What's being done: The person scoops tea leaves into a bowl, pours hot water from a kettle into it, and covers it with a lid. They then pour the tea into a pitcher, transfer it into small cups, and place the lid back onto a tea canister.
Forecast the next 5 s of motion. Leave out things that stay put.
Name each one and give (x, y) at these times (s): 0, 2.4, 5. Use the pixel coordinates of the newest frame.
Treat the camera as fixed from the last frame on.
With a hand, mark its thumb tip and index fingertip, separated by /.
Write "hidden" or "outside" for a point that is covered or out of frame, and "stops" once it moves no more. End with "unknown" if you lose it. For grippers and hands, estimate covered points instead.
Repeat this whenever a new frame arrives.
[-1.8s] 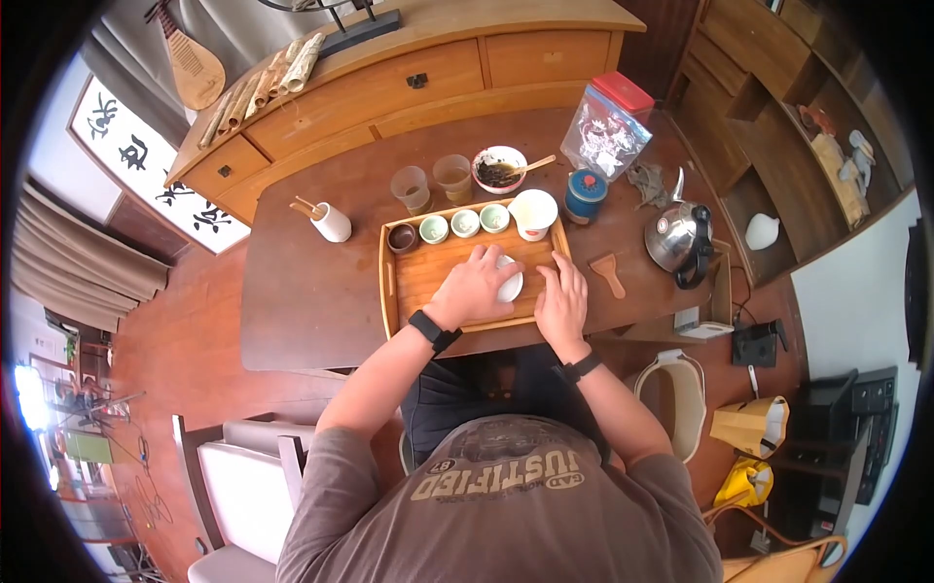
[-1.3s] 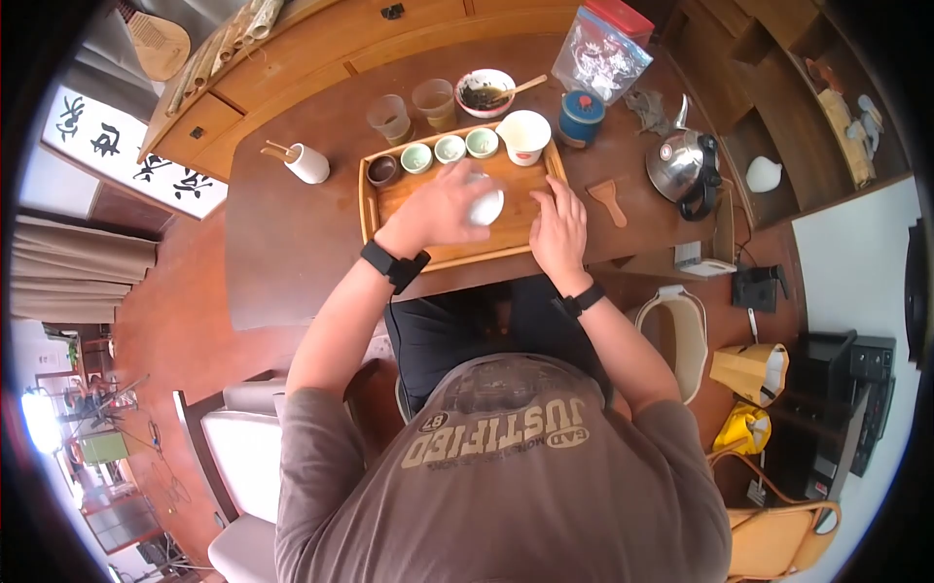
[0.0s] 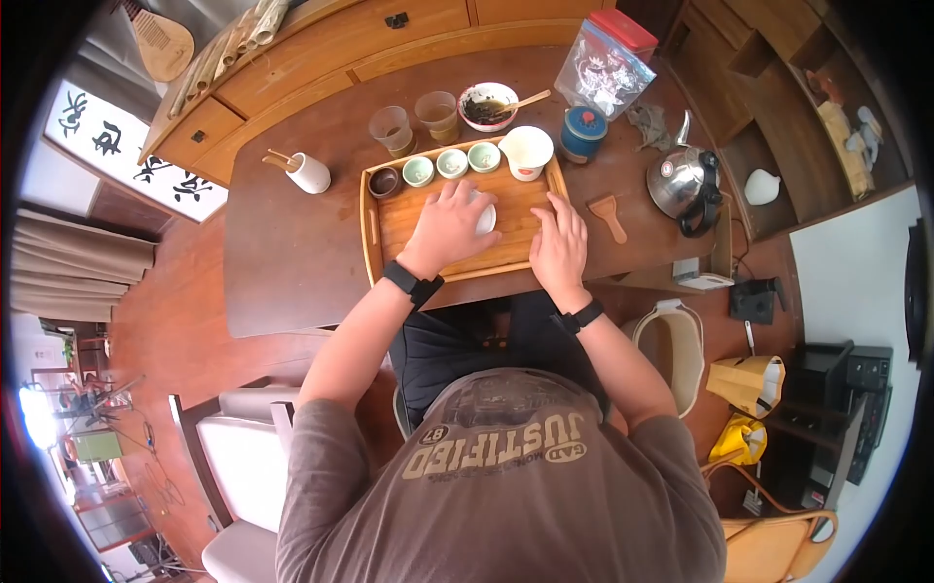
left hand: (494, 236)/(492, 200) (496, 218)/(486, 201) (496, 217)/(487, 201)

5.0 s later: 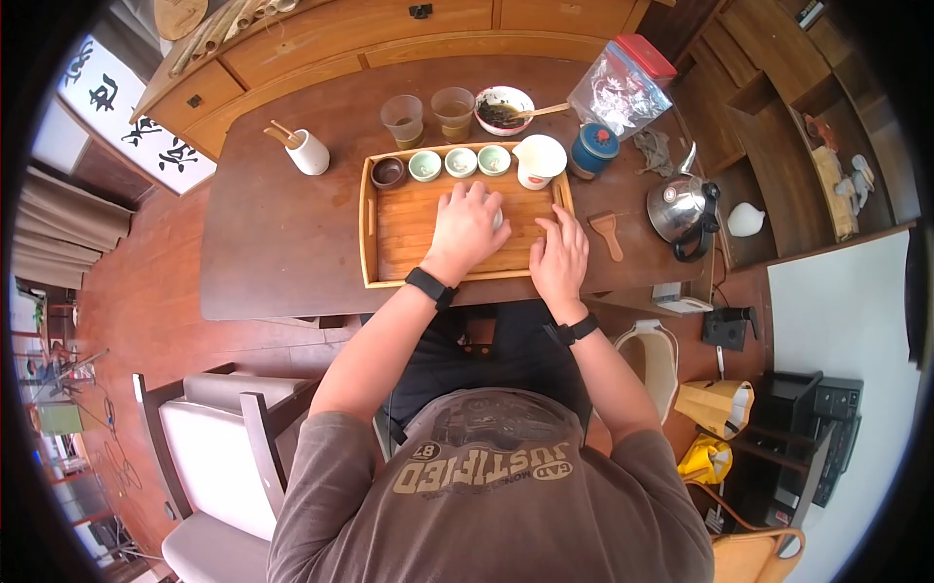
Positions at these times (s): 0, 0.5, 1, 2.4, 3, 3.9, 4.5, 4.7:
white gaiwan bowl: (493, 220) (493, 221) hidden (465, 221) (461, 220) (460, 206) stops
white gaiwan lid: (493, 216) (493, 216) hidden (467, 215) (461, 214) (461, 199) stops

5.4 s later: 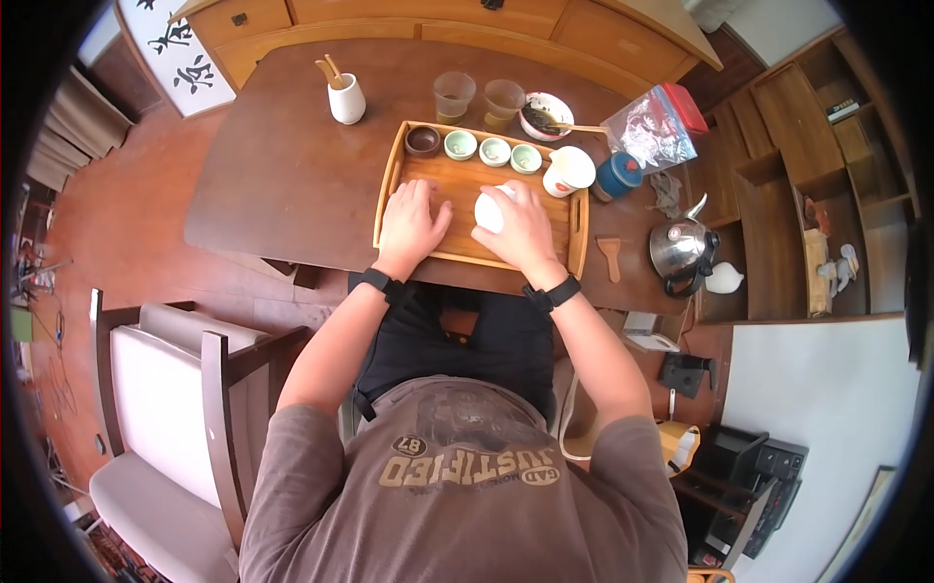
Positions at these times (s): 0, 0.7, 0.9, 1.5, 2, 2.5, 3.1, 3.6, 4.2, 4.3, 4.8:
white gaiwan lid: (496, 207) (496, 207) (496, 207) (497, 207) (498, 205) (505, 204) (521, 218) (499, 207) (496, 201) (499, 199) (502, 194)
left hand: (444, 203)/(434, 189) (450, 206)/(435, 214) stops
right hand: (480, 229)/(485, 190) (479, 228)/(488, 190) (479, 229)/(487, 191) (479, 228)/(489, 192) (480, 231)/(488, 190) (490, 220)/(505, 187) (509, 221)/(518, 201) (484, 230)/(493, 178) (481, 228)/(481, 189) (483, 225)/(483, 186) (488, 221)/(488, 181)

